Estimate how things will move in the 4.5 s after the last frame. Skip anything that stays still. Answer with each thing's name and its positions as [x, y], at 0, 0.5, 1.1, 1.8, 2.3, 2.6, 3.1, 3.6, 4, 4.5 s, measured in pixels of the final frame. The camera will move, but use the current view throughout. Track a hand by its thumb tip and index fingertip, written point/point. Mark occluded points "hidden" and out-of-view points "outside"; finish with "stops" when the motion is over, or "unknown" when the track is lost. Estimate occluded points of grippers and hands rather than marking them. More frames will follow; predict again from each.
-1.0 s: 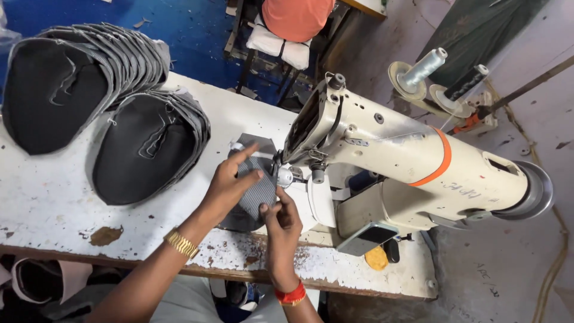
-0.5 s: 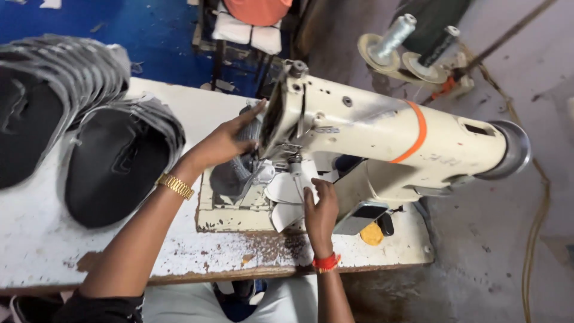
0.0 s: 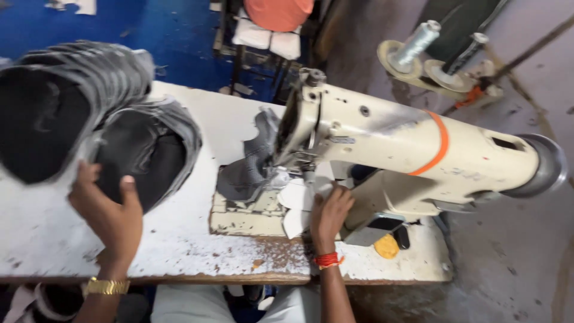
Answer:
grey mesh shoe upper with black lining: [142, 157] [134, 171] [189, 206] [173, 247] [202, 233] [204, 230] [209, 225] [256, 210] [255, 204] [246, 183]
white curved stiffener piece: [321, 182] [300, 232] [218, 235] [206, 302] [246, 220] [220, 216] hidden hidden hidden hidden
left hand: [132, 178]/[94, 162] [109, 195]/[93, 197] [138, 259]/[138, 245] [127, 260]/[148, 251] [179, 243]/[189, 248] [182, 234]/[193, 238] [189, 229]/[201, 226] [262, 198]/[262, 186] [263, 183]/[258, 163] [263, 164]/[268, 152]
right hand: [320, 196]/[333, 185] [305, 241]/[305, 235] [220, 241]/[210, 226] [236, 286]/[222, 281] [262, 231]/[269, 197] [239, 238]/[233, 209] [228, 258]/[232, 213] [277, 239]/[281, 206] [272, 228]/[279, 196] [268, 208]/[277, 191]

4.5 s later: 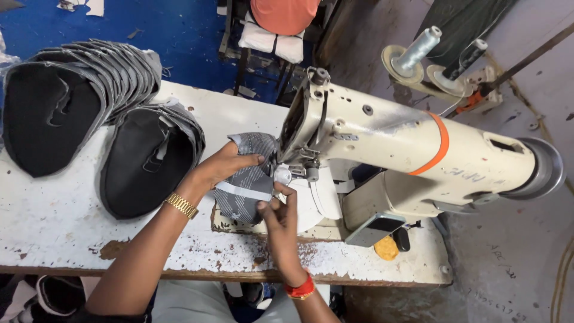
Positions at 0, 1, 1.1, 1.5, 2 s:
grey mesh shoe upper with black lining: [247, 178] [252, 171] [247, 178] [248, 193] [251, 189]
left hand: [264, 158]/[269, 147] [252, 174]/[245, 162] [250, 188]/[234, 163] [259, 214]/[253, 174] [256, 201]/[251, 165]
right hand: [266, 202]/[276, 185] [289, 197]/[289, 190] [270, 220]/[274, 209] [261, 236]/[265, 224] [262, 228]/[268, 213]

